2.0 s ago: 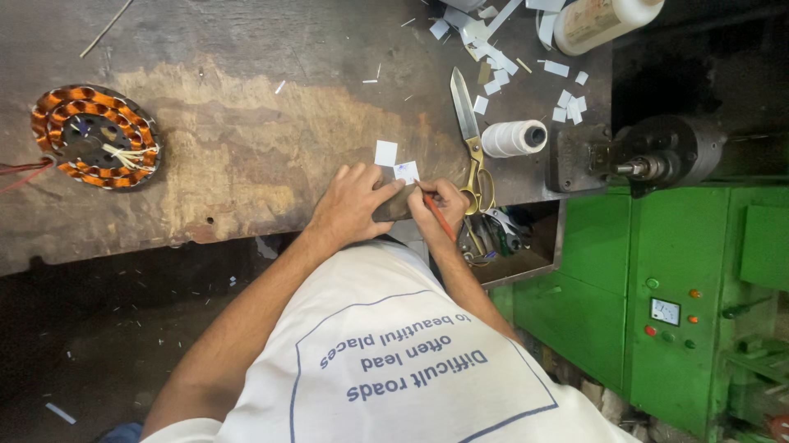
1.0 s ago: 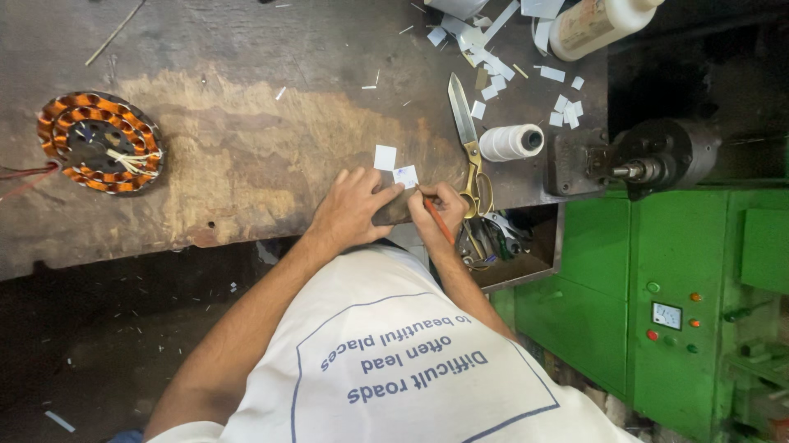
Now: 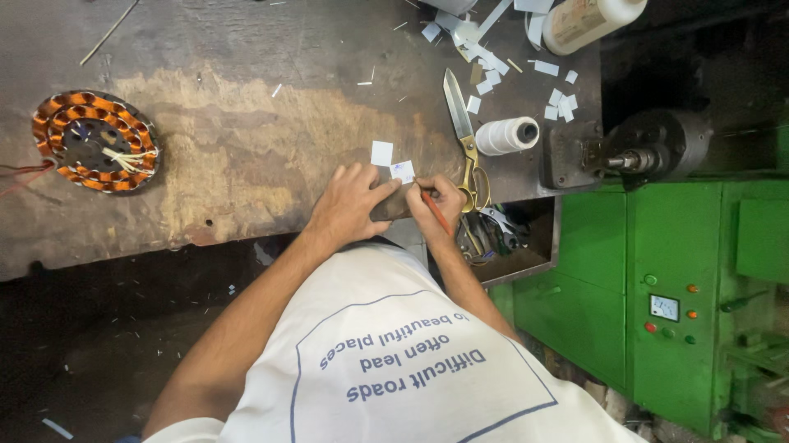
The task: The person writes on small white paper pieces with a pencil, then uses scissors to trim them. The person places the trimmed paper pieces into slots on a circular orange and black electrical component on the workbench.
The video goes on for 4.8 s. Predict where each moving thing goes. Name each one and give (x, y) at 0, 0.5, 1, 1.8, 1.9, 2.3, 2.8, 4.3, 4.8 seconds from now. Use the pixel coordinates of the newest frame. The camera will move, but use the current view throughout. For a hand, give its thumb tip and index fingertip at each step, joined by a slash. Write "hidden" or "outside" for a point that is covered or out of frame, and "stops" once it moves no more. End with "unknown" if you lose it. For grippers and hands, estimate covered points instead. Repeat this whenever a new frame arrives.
red-orange pencil: (435, 210) (435, 208) (454, 209) (442, 217) (442, 218) (442, 218) stops
right hand: (416, 185)/(419, 182) (416, 185)/(421, 184) (430, 177)/(425, 174) (424, 185)/(430, 177) (424, 185)/(429, 177) (422, 191)/(427, 189) (419, 193)/(425, 196) stops

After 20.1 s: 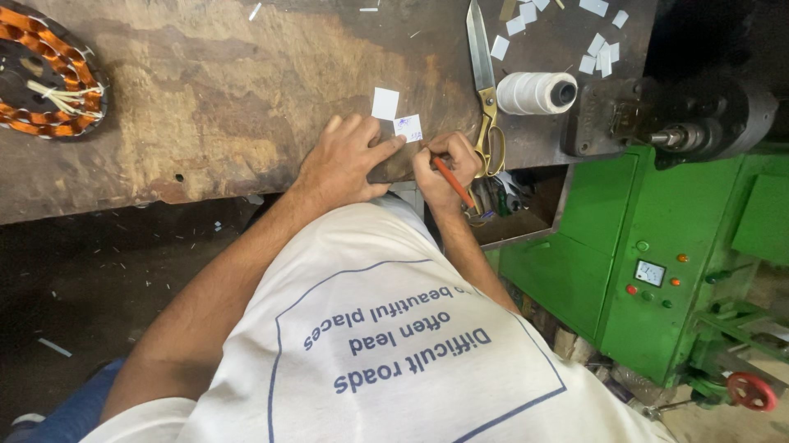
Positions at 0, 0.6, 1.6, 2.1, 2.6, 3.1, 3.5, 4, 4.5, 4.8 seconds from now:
red-orange pencil: (450, 178) (451, 180) (451, 181) (452, 182) (451, 180) (451, 180) (453, 180) (467, 164) (492, 162) (482, 171)
left hand: (388, 191)/(400, 141) (387, 191)/(402, 140) (386, 191)/(400, 139) (388, 191)/(400, 140) (388, 191)/(401, 140) (388, 190)/(401, 139) (389, 191)/(402, 139) (387, 186)/(403, 137) (391, 177)/(409, 127) (392, 175)/(408, 125)
right hand: (427, 148)/(434, 152) (428, 150)/(435, 154) (427, 148)/(434, 152) (426, 151)/(434, 154) (426, 148)/(433, 150) (426, 149)/(434, 151) (427, 147)/(434, 151) (438, 128)/(441, 136) (474, 134)/(457, 140) (461, 145)/(447, 153)

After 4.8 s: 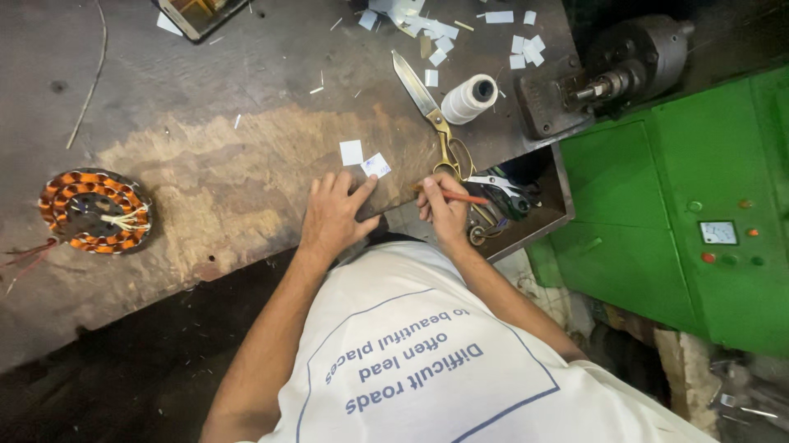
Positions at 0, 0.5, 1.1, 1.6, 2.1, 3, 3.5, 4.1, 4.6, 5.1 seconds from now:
red-orange pencil: (456, 196) (437, 188) (431, 200) (443, 195) (417, 208) (386, 209) (386, 213) (374, 225) (360, 225) (351, 214)
small white paper square with writing: (376, 166) (376, 166) (374, 167) (378, 162) (355, 164) (343, 174) (348, 176) (337, 186) (324, 202) (326, 200)
left hand: (376, 222)/(375, 178) (375, 220)/(375, 177) (382, 212)/(363, 168) (376, 172)/(372, 155) (359, 166)/(360, 159) (348, 177)/(359, 168) (339, 187)/(344, 166) (332, 201)/(336, 183) (319, 211)/(328, 195) (311, 205)/(299, 180)
right hand: (429, 180)/(422, 190) (407, 172)/(403, 171) (405, 180)/(401, 168) (413, 175)/(409, 163) (391, 192)/(379, 177) (368, 202)/(356, 179) (366, 204)/(353, 184) (351, 212)/(340, 198) (338, 219)/(326, 206) (334, 208)/(328, 194)

